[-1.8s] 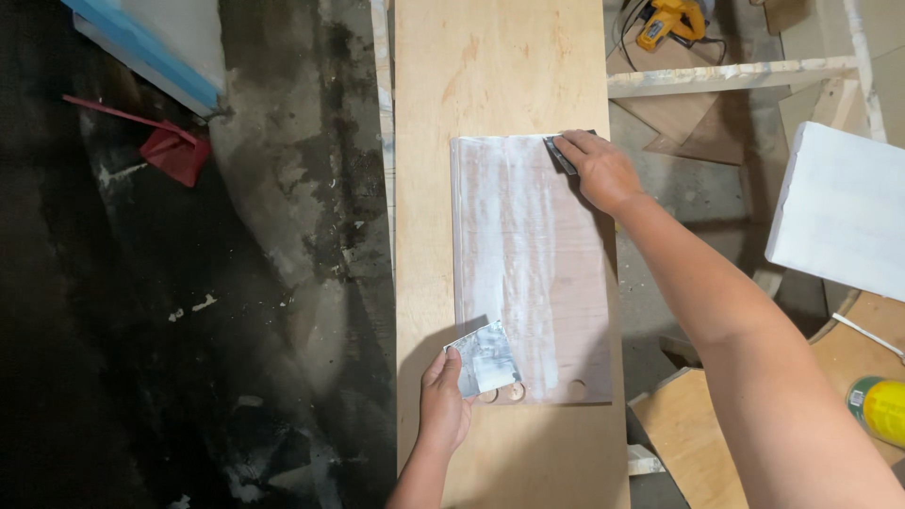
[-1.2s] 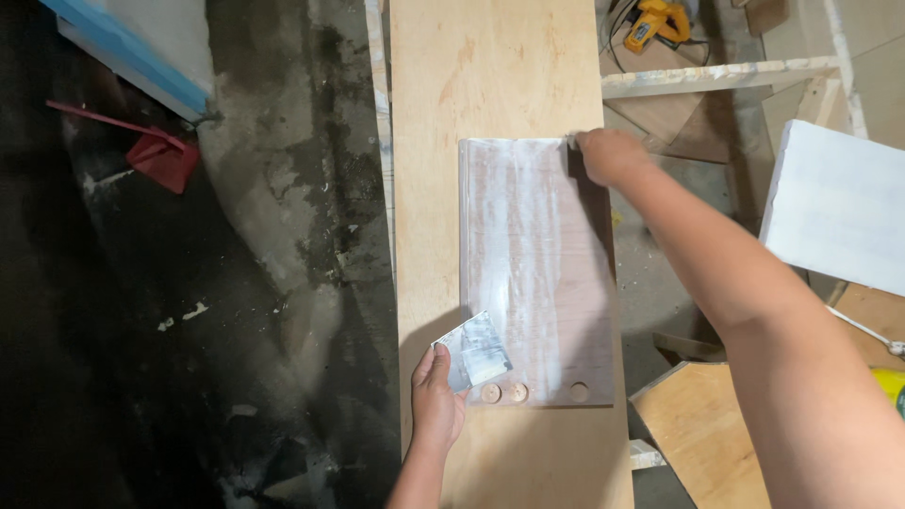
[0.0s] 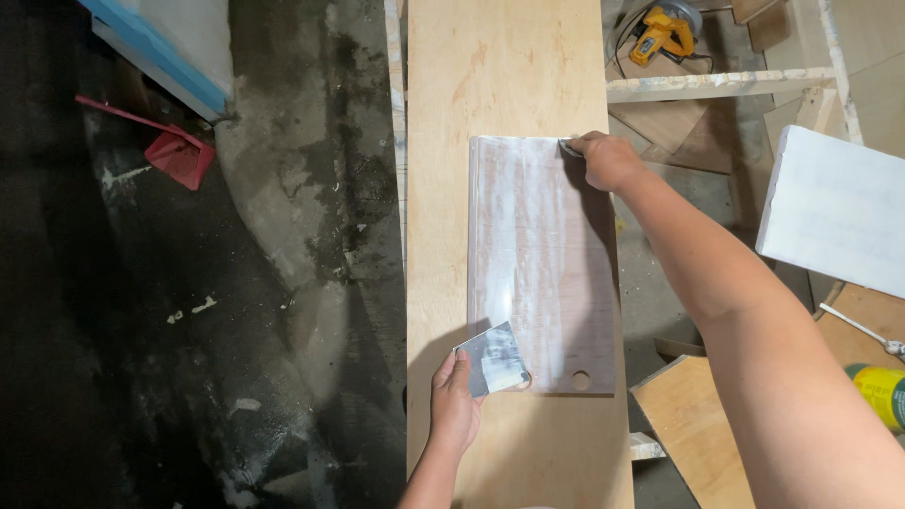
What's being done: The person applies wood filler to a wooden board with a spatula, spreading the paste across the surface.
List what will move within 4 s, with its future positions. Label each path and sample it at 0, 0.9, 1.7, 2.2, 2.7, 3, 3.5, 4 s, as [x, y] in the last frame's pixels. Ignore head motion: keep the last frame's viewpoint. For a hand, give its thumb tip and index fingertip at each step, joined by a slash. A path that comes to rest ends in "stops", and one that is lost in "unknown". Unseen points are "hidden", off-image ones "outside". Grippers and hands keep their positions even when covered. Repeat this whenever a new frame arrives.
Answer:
paste-smeared wide metal scraper: [492, 359] [493, 376] [491, 396] [496, 407] [478, 418] [498, 421] [557, 426] [578, 420]
dark metal putty scraper: [571, 147] [565, 191] [562, 272] [563, 352] [593, 376] [648, 303] [615, 172] [569, 148]
left hand: [461, 352]/[475, 345] [464, 367]/[471, 356] [461, 387]/[474, 378] [464, 399]/[472, 382] [446, 412]/[451, 393] [467, 413]/[474, 395] [536, 414]/[522, 403] [559, 403]/[574, 401]
right hand: [601, 165]/[569, 141] [597, 205]/[559, 187] [600, 283]/[557, 265] [578, 367]/[558, 338] [621, 409]/[585, 379] [643, 306]/[649, 294] [650, 191]/[604, 167] [606, 144]/[560, 142]

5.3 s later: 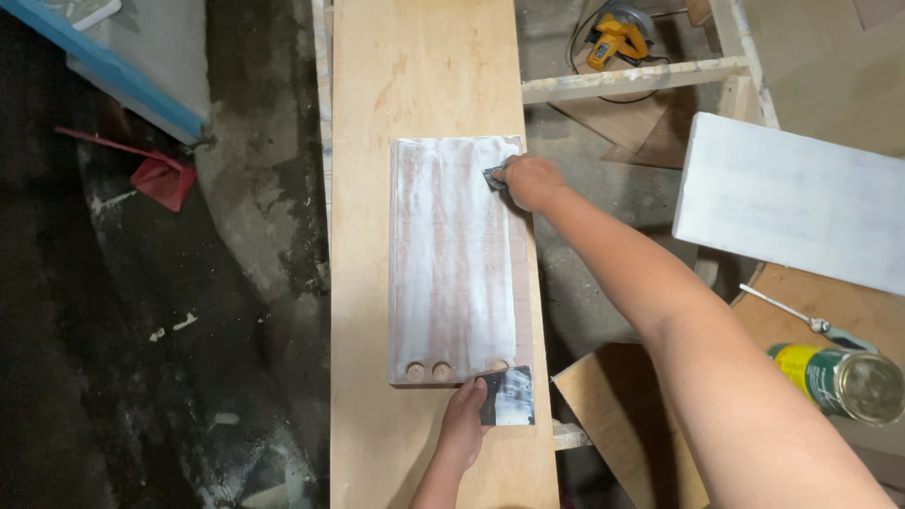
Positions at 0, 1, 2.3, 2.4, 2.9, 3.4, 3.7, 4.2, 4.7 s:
paste-smeared wide metal scraper: [505, 396] [450, 441] [440, 442] [451, 433] [504, 417] [494, 409] [491, 404] [480, 423] [478, 438]
dark metal putty scraper: [496, 178] [507, 279] [581, 303] [579, 271] [503, 141] [499, 148] [507, 152] [511, 163] [517, 209]
left hand: [482, 380]/[494, 372] [428, 422]/[444, 419] [415, 424]/[427, 411] [429, 414]/[442, 413] [476, 408]/[483, 398] [464, 403]/[462, 401] [462, 400]/[458, 400] [450, 419]/[449, 413] [449, 428]/[460, 415]
right hand: [517, 182]/[492, 178] [532, 287]/[508, 279] [572, 303]/[579, 292] [574, 272]/[578, 262] [539, 144]/[499, 139] [538, 147]/[508, 161] [544, 149]/[501, 150] [546, 168]/[507, 159] [527, 218]/[514, 199]

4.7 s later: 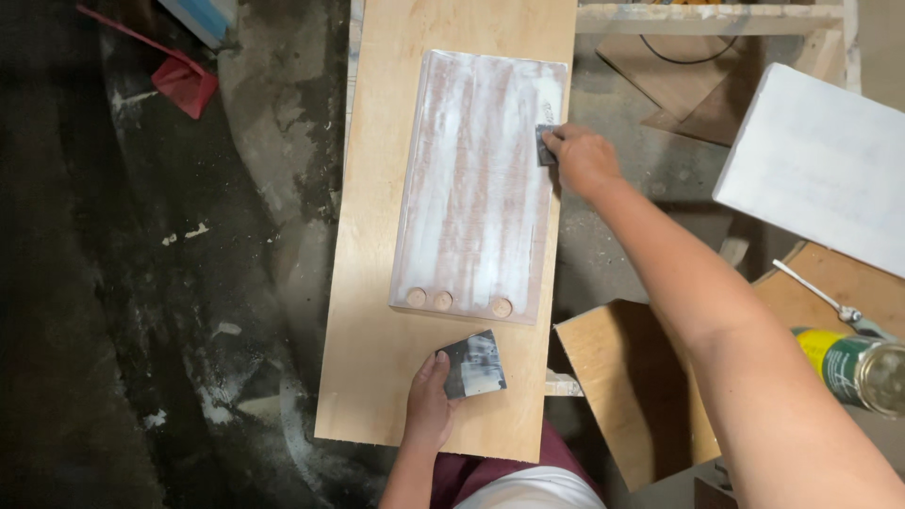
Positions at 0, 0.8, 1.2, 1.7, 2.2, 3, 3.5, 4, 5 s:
paste-smeared wide metal scraper: [471, 366] [467, 348] [471, 341] [447, 364] [424, 411] [421, 432] [425, 425] [444, 410] [434, 390]
dark metal putty scraper: [547, 144] [518, 73] [522, 82] [534, 110] [538, 184] [521, 295] [541, 238] [521, 284] [585, 104]
left hand: [443, 352]/[455, 343] [436, 341]/[439, 338] [441, 335]/[446, 330] [416, 356]/[428, 346] [395, 402]/[405, 390] [391, 422]/[403, 404] [389, 420]/[390, 406] [407, 406]/[418, 389] [400, 378]/[405, 367]
right hand: [555, 154]/[545, 133] [561, 67]/[508, 66] [561, 77]/[516, 78] [564, 123]/[531, 109] [566, 202]/[533, 179] [557, 313]/[520, 287] [564, 242]/[544, 228] [549, 295]/[523, 271] [597, 129]/[589, 136]

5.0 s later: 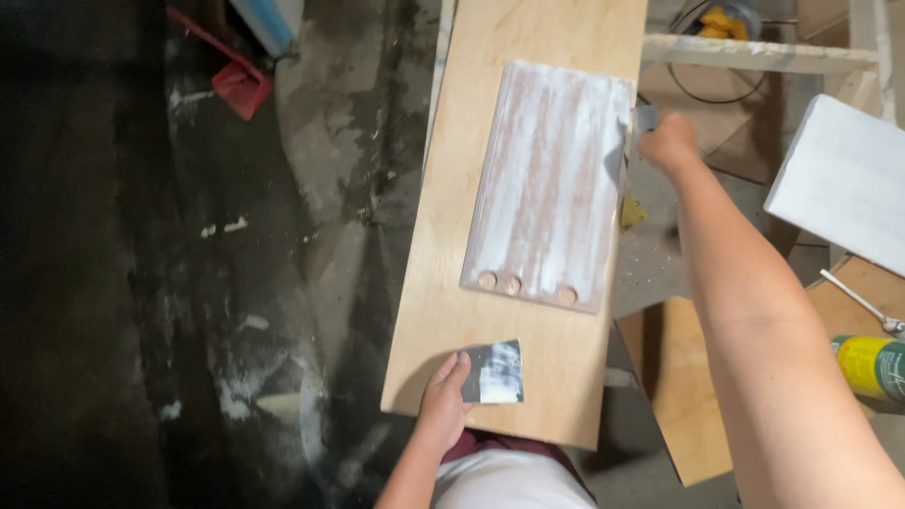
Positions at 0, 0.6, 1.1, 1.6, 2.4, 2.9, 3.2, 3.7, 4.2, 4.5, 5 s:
paste-smeared wide metal scraper: [492, 373] [494, 352] [545, 331] [551, 331] [553, 329] [552, 333] [543, 334] [523, 329] [514, 334] [513, 335] [522, 333]
dark metal putty scraper: [645, 120] [617, 97] [652, 123] [604, 93] [644, 83] [642, 79] [624, 71] [593, 135] [622, 85] [621, 88] [619, 104]
left hand: [464, 356]/[461, 352] [471, 326]/[467, 334] [521, 310]/[525, 312] [527, 311]/[527, 313] [530, 311]/[522, 314] [528, 316]/[534, 316] [519, 315]/[528, 314] [498, 311]/[505, 312] [489, 314]/[489, 318] [489, 316]/[486, 321] [496, 314]/[498, 315]
right hand: [655, 142]/[647, 149] [660, 120]/[619, 82] [676, 156]/[658, 120] [637, 88]/[593, 90] [678, 87]/[633, 84] [659, 85]/[651, 94] [649, 90]/[647, 91] [621, 153]/[602, 125] [659, 96]/[624, 85] [664, 99]/[621, 91] [650, 111]/[615, 103]

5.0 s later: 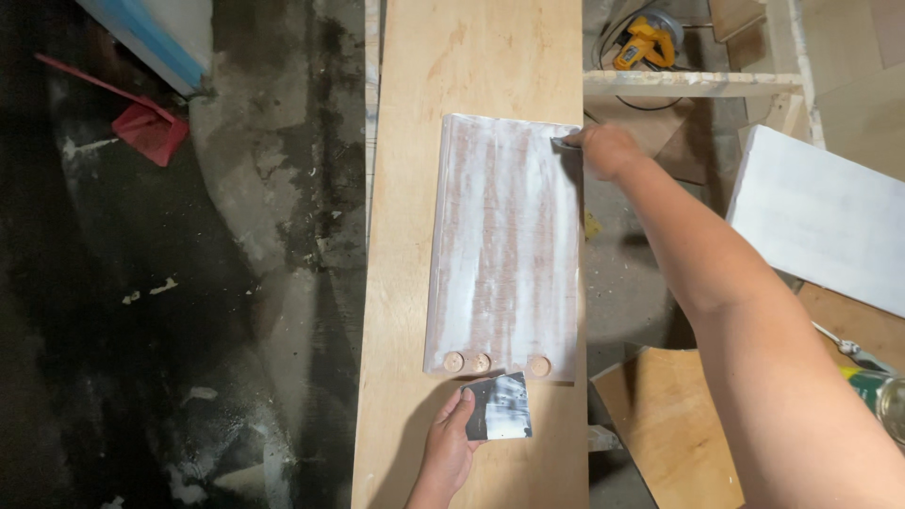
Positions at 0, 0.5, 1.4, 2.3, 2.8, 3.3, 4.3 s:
paste-smeared wide metal scraper: [498, 407] [471, 409] [410, 411] [377, 406] [365, 403] [408, 378] [491, 492]
dark metal putty scraper: [567, 143] [582, 143] [579, 134] [466, 123] [417, 205] [428, 444] [552, 500]
left hand: [468, 393]/[469, 385] [442, 395]/[447, 386] [377, 397]/[382, 394] [337, 394]/[349, 393] [328, 391]/[340, 383] [390, 366]/[399, 364] [472, 473]/[479, 459]
right hand: [599, 151]/[563, 141] [600, 164]/[598, 164] [581, 133]/[588, 140] [472, 133]/[479, 130] [413, 216]/[412, 214] [428, 445]/[402, 428] [556, 499]/[538, 481]

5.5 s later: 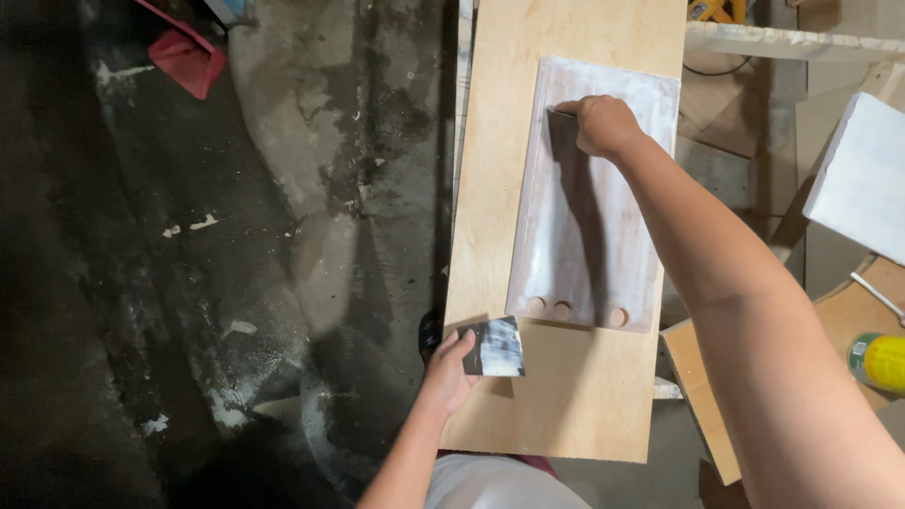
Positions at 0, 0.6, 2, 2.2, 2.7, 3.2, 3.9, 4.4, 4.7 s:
paste-smeared wide metal scraper: [491, 348] [480, 329] [532, 381] [554, 398] [548, 404] [432, 403] [316, 419] [239, 408] [241, 394]
dark metal putty scraper: [563, 112] [545, 236] [587, 439] [620, 439] [632, 461] [535, 394] [341, 325] [337, 372] [288, 382]
left hand: [474, 334]/[481, 329] [458, 314]/[463, 311] [524, 370]/[524, 358] [545, 386]/[545, 369] [532, 392]/[534, 382] [411, 403]/[408, 387] [296, 431]/[301, 408] [216, 414]/[220, 401] [240, 403]/[250, 384]
right hand: [600, 131]/[555, 111] [571, 250]/[540, 234] [594, 450]/[565, 439] [621, 444]/[594, 434] [638, 474]/[642, 446] [547, 413]/[533, 403] [380, 345]/[335, 314] [338, 367]/[347, 348] [309, 393]/[306, 390]

